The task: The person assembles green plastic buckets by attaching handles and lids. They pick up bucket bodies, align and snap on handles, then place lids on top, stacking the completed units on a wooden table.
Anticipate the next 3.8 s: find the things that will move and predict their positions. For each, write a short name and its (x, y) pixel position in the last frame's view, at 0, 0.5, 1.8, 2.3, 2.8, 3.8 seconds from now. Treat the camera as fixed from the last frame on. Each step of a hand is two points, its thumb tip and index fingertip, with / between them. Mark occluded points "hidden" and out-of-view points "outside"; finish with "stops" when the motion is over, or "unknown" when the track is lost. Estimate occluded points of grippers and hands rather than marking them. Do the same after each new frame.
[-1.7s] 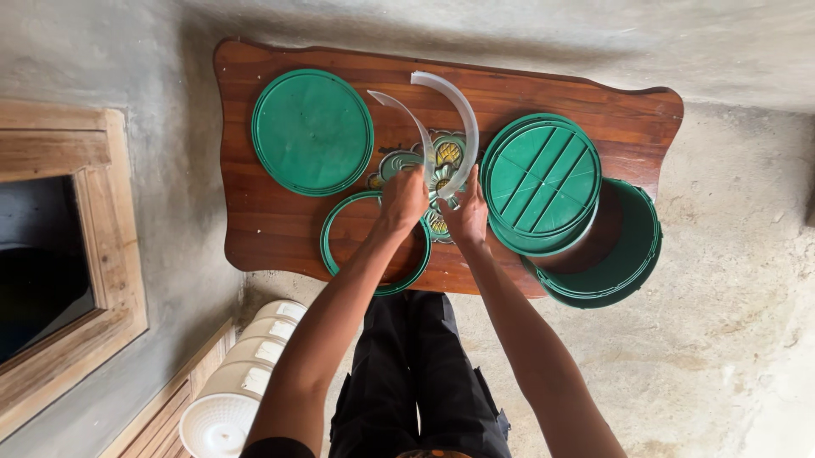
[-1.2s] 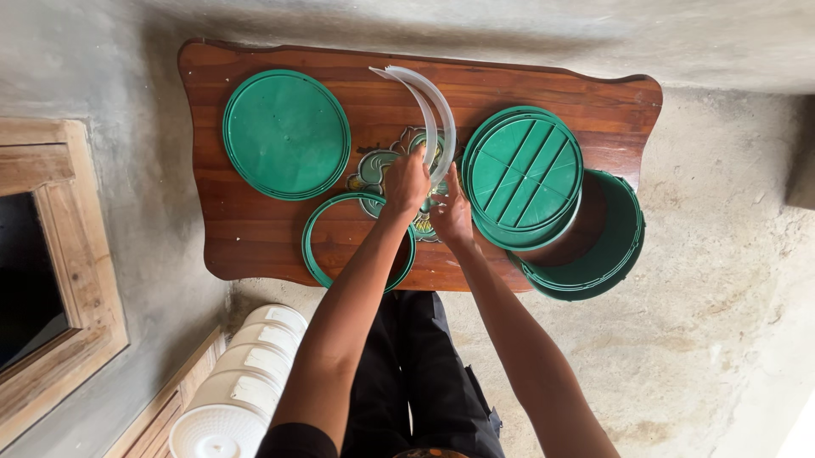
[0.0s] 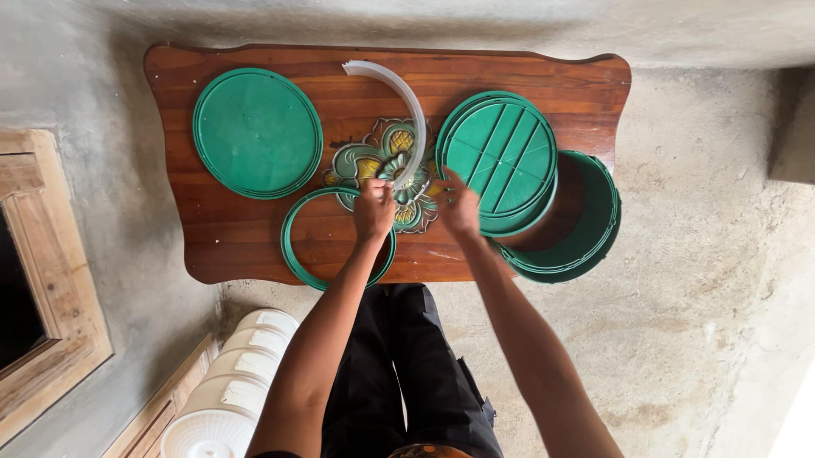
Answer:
green ribbed plastic disc: (500, 156) (499, 155) (390, 183) (261, 194) (189, 126) (259, 140)
left hand: (391, 181)/(383, 182) (427, 255)/(418, 254) (345, 230)/(338, 217) (227, 240)/(225, 229) (212, 165)/(206, 155) (311, 196)/(310, 188)
right hand: (439, 194)/(447, 167) (519, 200)/(532, 202) (458, 213)/(457, 218) (344, 215)/(354, 195) (365, 234)/(365, 225) (415, 244)/(412, 236)

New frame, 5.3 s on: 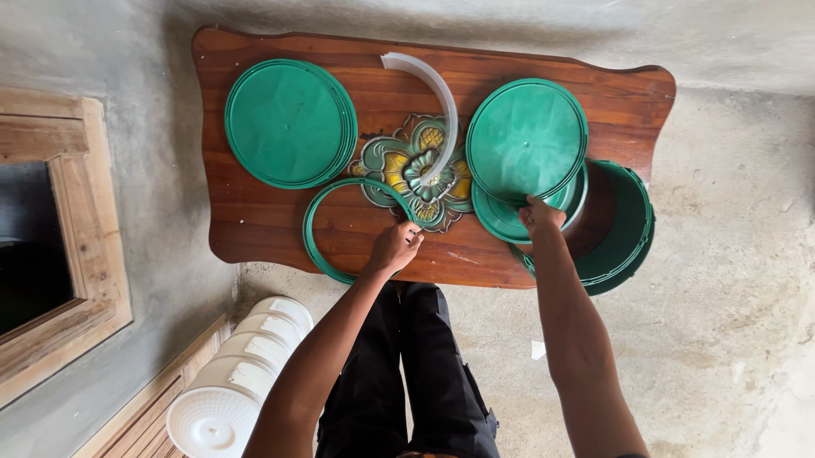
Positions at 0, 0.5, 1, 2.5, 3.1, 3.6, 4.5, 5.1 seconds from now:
green flat plastic disc: (527, 141) (534, 136) (562, 90) (279, 124) (282, 124) (282, 124) (282, 124) hidden
green lid with handle: (512, 218) (512, 218) (512, 218) (512, 218) (521, 183) (526, 181) (291, 159) (271, 122)
left hand: (421, 236)/(416, 231) (420, 235)/(418, 229) (405, 204)/(397, 179) (257, 171)/(251, 168) (308, 221)/(312, 217) (376, 236)/(378, 229) (271, 201)/(273, 203) (258, 169)/(254, 168)
right hand: (528, 192)/(530, 201) (554, 188)/(558, 183) (577, 182)/(584, 167) (448, 252)/(444, 244) (481, 221)/(491, 213) (484, 212)/(494, 206) (333, 241)/(331, 223) (410, 255)/(420, 243)

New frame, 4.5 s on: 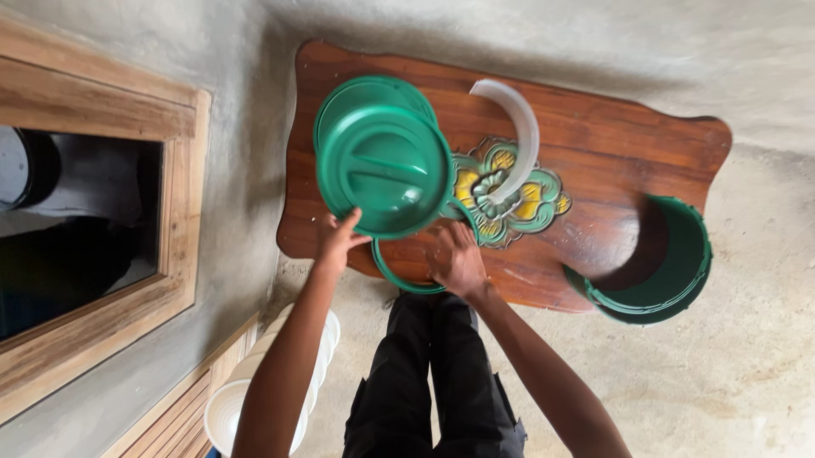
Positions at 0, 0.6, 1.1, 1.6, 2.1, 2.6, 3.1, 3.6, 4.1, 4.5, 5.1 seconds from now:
green lid with handle: (383, 172) (355, 138) stops
green plastic rings: (424, 243) (424, 243) (424, 243) (415, 245) (405, 251) (389, 251) (406, 250) (428, 239) (428, 253) stops
stack of curved green panels: (681, 280) (681, 280) (681, 280) (681, 280) (677, 265) (590, 244) (586, 250) (589, 252) (584, 267) stops
left hand: (359, 208)/(357, 211) (342, 180)/(336, 179) (387, 247)/(362, 236) (377, 258)/(360, 251) (365, 266)/(346, 260) (351, 268)/(338, 265) (369, 266)/(358, 267) (396, 265)/(377, 250) (424, 283)/(411, 261) (454, 320)/(447, 305) (423, 323)/(415, 308)
right hand: (427, 248)/(430, 230) (474, 273)/(484, 263) (503, 266)/(510, 263) (646, 305)/(657, 318) (621, 289)/(643, 294) (557, 272)/(581, 270) (564, 274)/(589, 267) (561, 273)/(595, 266) (527, 294)/(559, 274) (498, 354)/(517, 325) (486, 339)/(503, 309)

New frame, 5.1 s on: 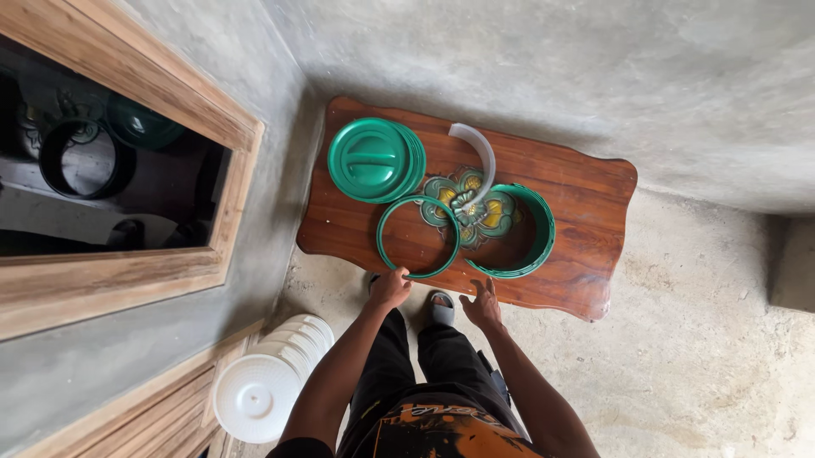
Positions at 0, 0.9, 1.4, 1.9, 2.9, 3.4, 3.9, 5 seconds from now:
green flat plastic disc: hidden hidden hidden hidden (377, 112) (377, 112) (377, 112) (371, 136)
green lid with handle: (369, 159) (369, 159) (369, 159) (369, 159) (387, 176) (547, 162) (594, 214) (585, 196)
left hand: (411, 282)/(406, 273) (393, 256)/(389, 227) (385, 221)/(373, 199) (342, 195)/(333, 202) (357, 197)/(358, 198) (392, 216)/(384, 214) (360, 217)/(351, 223) (345, 209)/(334, 209)
right hand: (459, 296)/(472, 275) (414, 269)/(426, 248) (426, 253)/(434, 239) (431, 245)/(434, 239) (421, 202)/(425, 199) (547, 199)/(552, 198) (597, 235)/(589, 236) (590, 226)/(602, 226)

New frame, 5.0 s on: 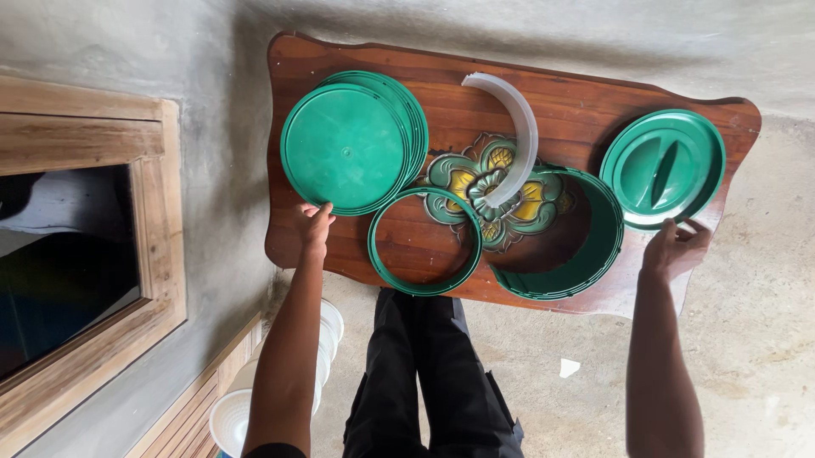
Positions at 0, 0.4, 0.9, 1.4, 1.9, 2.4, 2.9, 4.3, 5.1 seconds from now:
green flat plastic disc: (344, 150) (327, 175) (348, 243) (385, 292) (436, 297) (461, 305) (454, 313) outside outside
curved green plastic panel: hidden hidden hidden hidden hidden (606, 253) (611, 235) outside outside
left hand: (330, 203)/(316, 202) (318, 220)/(308, 207) (343, 265)/(337, 248) (346, 264)/(352, 253) (367, 260)/(370, 251) (375, 264)/(376, 258) (376, 261)/(376, 258) (259, 391)/(304, 332) outside
right hand: (670, 221)/(687, 219) (525, 234)/(538, 230) (438, 246)/(447, 225) (452, 260)/(452, 246) (596, 266)/(611, 269) (593, 257)/(604, 264) (607, 256)/(618, 253) outside/(573, 457) outside

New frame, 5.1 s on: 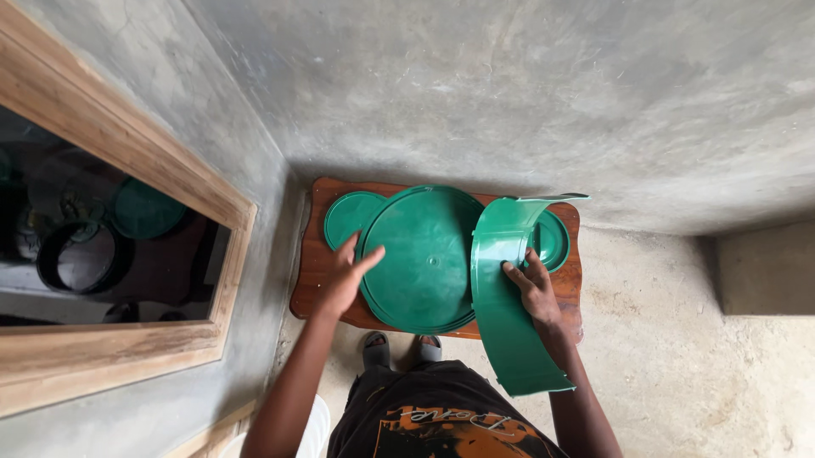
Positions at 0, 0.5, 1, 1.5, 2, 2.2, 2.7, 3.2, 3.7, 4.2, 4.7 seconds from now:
green flat plastic disc: (429, 261) (443, 279) (443, 272) (444, 257) (443, 264) (438, 270) (434, 277) (435, 273) stops
curved green plastic panel: (500, 277) (514, 288) (550, 267) (558, 239) (553, 242) (553, 243) (537, 248) (532, 247) (522, 250) (525, 247) (527, 245)
left hand: (384, 252)/(377, 233) (412, 231)/(410, 243) (411, 229)/(412, 213) (400, 222)/(403, 208) (402, 225)/(403, 203) (402, 227)/(407, 203) (401, 230)/(405, 204) (401, 228)/(408, 203) (401, 220)/(407, 201) stops
right hand: (507, 268)/(507, 252) (531, 271)/(520, 261) (564, 238)/(564, 224) (561, 205)/(556, 185) (527, 201)/(519, 155) (517, 197)/(507, 154) (494, 201)/(473, 162) (497, 200)/(480, 164) (500, 200)/(483, 175) stops

